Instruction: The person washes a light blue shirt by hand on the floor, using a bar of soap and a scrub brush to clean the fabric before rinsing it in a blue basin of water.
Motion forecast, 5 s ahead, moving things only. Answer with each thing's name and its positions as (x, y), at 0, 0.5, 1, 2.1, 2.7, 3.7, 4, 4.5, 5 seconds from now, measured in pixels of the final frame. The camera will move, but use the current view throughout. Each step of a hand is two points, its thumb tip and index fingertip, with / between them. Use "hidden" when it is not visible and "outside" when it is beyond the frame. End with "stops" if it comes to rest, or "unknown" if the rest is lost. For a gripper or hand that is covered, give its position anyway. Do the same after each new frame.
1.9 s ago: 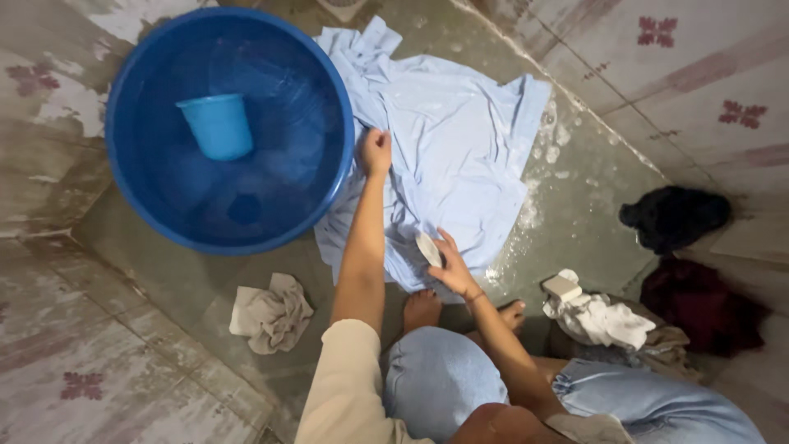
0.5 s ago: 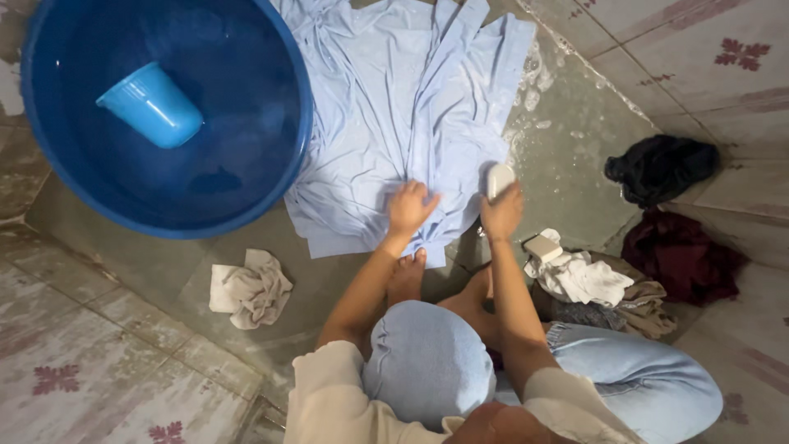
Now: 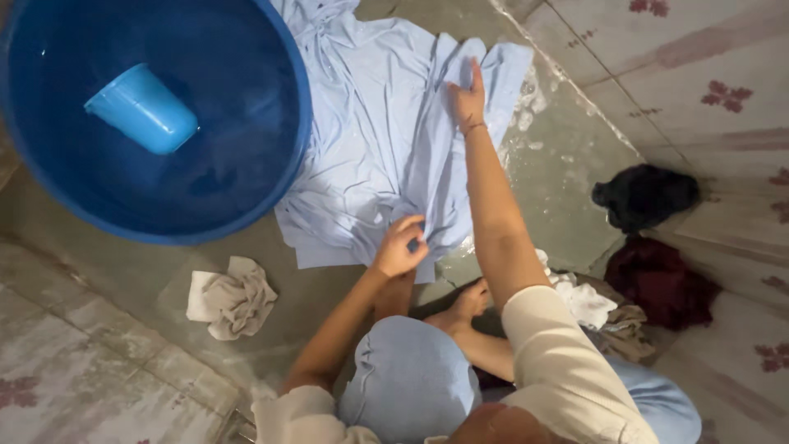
light blue shirt: (385, 136) (394, 138) (396, 143) (407, 147) (381, 149) (409, 139) (408, 140) (406, 140) (421, 147)
white scrub brush: (492, 206) (497, 209) (508, 181) (442, 170) (428, 83) (489, 188) (489, 186) (494, 186) (509, 171)
left hand: (424, 241)/(417, 238) (444, 265)/(439, 263) (441, 239)/(444, 231) (453, 282)/(452, 280) (450, 275)/(444, 272) (461, 127)/(456, 98) (452, 110)/(443, 98) (453, 108)/(440, 83) (415, 117)/(401, 107)
right hand: (455, 79)/(477, 57) (463, 62)/(463, 34) (490, 203)/(496, 184) (447, 179)/(456, 168) (433, 87)/(443, 74) (484, 198)/(504, 174) (486, 196)/(507, 173) (488, 197)/(509, 175) (491, 179)/(518, 162)

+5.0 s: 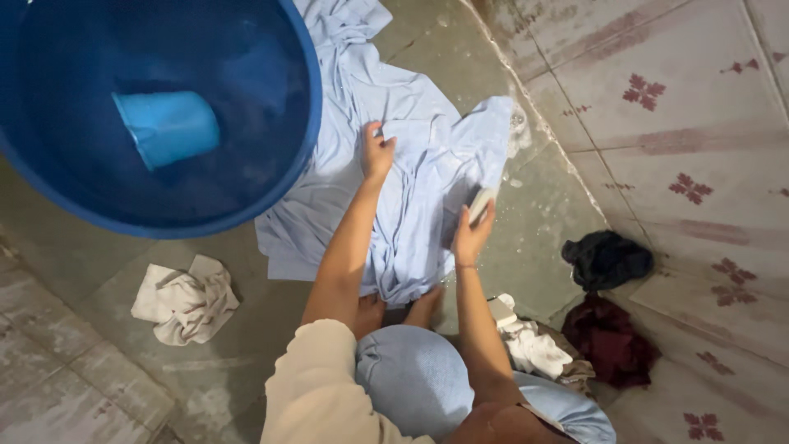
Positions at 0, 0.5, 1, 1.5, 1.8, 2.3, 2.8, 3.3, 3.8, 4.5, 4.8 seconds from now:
light blue shirt: (397, 166) (391, 159) (388, 149) (399, 175) (396, 176) (391, 171) (392, 161) (388, 162) (386, 159) (393, 191) (400, 177)
white scrub brush: (481, 206) (427, 122) (416, 131) (386, 154) (381, 165) (435, 122) (384, 161) (430, 118) (446, 122) (519, 260) (496, 238)
left hand: (396, 137)/(384, 124) (380, 147)/(378, 148) (380, 155)/(377, 149) (383, 157)/(379, 148) (386, 162)/(384, 152) (384, 162)/(382, 155) (385, 159)/(383, 152) (379, 165)/(379, 157) (376, 164)/(373, 156) (331, 137)/(332, 137) (438, 189)/(433, 185)
right hand: (459, 208)/(486, 197) (412, 156)/(415, 123) (402, 157)/(415, 141) (406, 154)/(415, 122) (402, 161)/(410, 129) (412, 148)/(425, 112) (397, 171)/(398, 133) (413, 145)/(426, 107) (441, 141)/(456, 103) (511, 258)/(545, 225) (493, 235)/(520, 210)

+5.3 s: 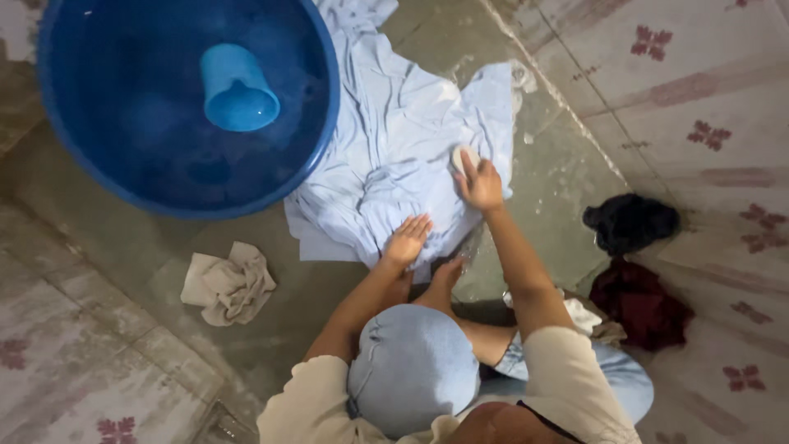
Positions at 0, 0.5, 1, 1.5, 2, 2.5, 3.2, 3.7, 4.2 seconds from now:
white scrub brush: (466, 162) (455, 140) (434, 171) (436, 192) (501, 156) (512, 171) (412, 162) (457, 132) (444, 160)
left hand: (424, 235)/(432, 218) (426, 231)/(432, 215) (429, 233)/(433, 216) (435, 235)/(436, 217) (450, 214)/(457, 199) (439, 128)/(439, 121) (400, 158)/(406, 154) (404, 158)/(408, 156) (403, 159)/(408, 161)
right hand: (455, 185)/(462, 159) (442, 168)/(453, 144) (430, 180)/(437, 153) (430, 195)/(437, 167) (484, 154)/(510, 135) (492, 175)/(522, 154) (419, 173)/(420, 145) (451, 153)/(465, 122) (440, 181)/(443, 147)

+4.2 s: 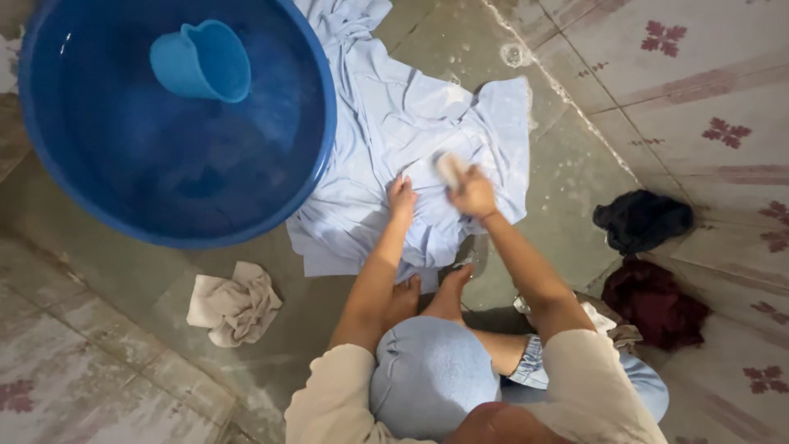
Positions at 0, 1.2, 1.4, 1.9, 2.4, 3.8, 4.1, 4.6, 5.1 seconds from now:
white scrub brush: (451, 171) (518, 186) (518, 188) (498, 186) (473, 172) (517, 177) (497, 182) (455, 149) (445, 118)
left hand: (410, 172)/(414, 173) (496, 143)/(493, 144) (477, 101)/(469, 95) (443, 182)/(446, 175) (435, 190)/(436, 186) (447, 166)/(446, 162) (441, 215)/(443, 209) (425, 226)/(432, 206) (429, 227)/(434, 205)
right hand: (447, 193)/(450, 159) (501, 202)/(530, 170) (501, 203)/(529, 172) (484, 204)/(505, 174) (464, 195)/(473, 163) (504, 195)/(530, 165) (491, 204)/(504, 168) (453, 168)/(458, 135) (436, 133)/(455, 104)

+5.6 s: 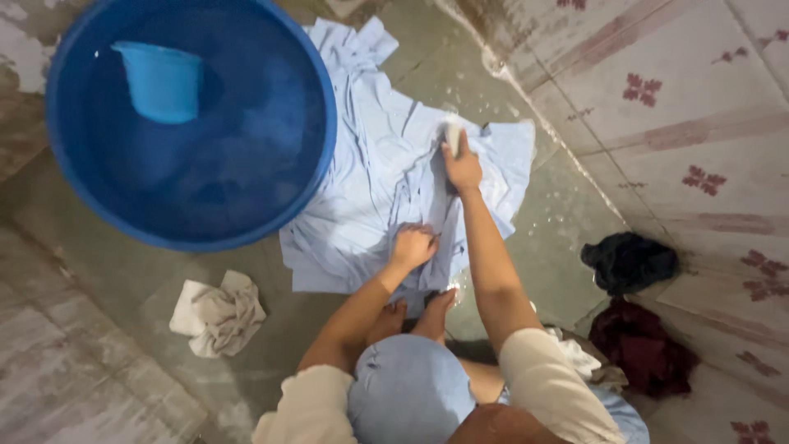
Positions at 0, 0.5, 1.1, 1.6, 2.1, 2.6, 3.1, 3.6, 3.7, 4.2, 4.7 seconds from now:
light blue shirt: (397, 166) (402, 170) (401, 175) (404, 165) (402, 177) (397, 181) (402, 179) (402, 172) (403, 178) (403, 183) (414, 183)
white scrub brush: (454, 139) (490, 193) (431, 173) (421, 189) (437, 179) (433, 168) (440, 177) (424, 183) (445, 162) (499, 208) (500, 226)
left hand: (434, 236)/(432, 228) (423, 174)/(422, 174) (411, 197)/(412, 194) (412, 197)/(413, 200) (412, 199)/(413, 196) (409, 203)/(409, 197) (411, 201)/(413, 199) (415, 205)/(414, 196) (413, 202)/(414, 199) (402, 181)/(405, 178) (378, 74)/(382, 75)
right hand: (444, 149)/(466, 129) (473, 197)/(495, 191) (424, 196)/(427, 168) (423, 199)/(433, 172) (429, 202)/(437, 177) (422, 194)/(428, 168) (425, 200)/(431, 173) (428, 200)/(428, 173) (434, 187)/(439, 162) (479, 217)/(505, 201) (448, 248)/(448, 245)

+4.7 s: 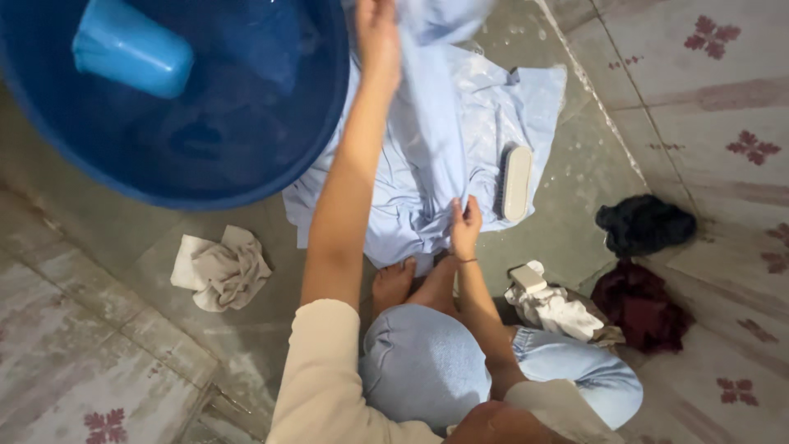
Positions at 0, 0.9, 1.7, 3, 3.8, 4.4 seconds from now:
light blue shirt: (425, 130) (406, 127) (404, 131) (415, 133) (398, 134) (398, 136)
white scrub brush: (515, 183) (515, 183) (515, 183) (515, 183) (434, 88) (411, 86)
left hand: outside (442, 247)/(434, 235) (422, 251)/(417, 250) (314, 120)/(314, 110) (423, 264)/(411, 266) (435, 261)/(422, 263)
right hand: (455, 201)/(455, 198) (413, 123)/(422, 117) (464, 80)/(458, 38) (420, 173)/(419, 180) (421, 118)/(429, 92) (406, 115)/(413, 87)

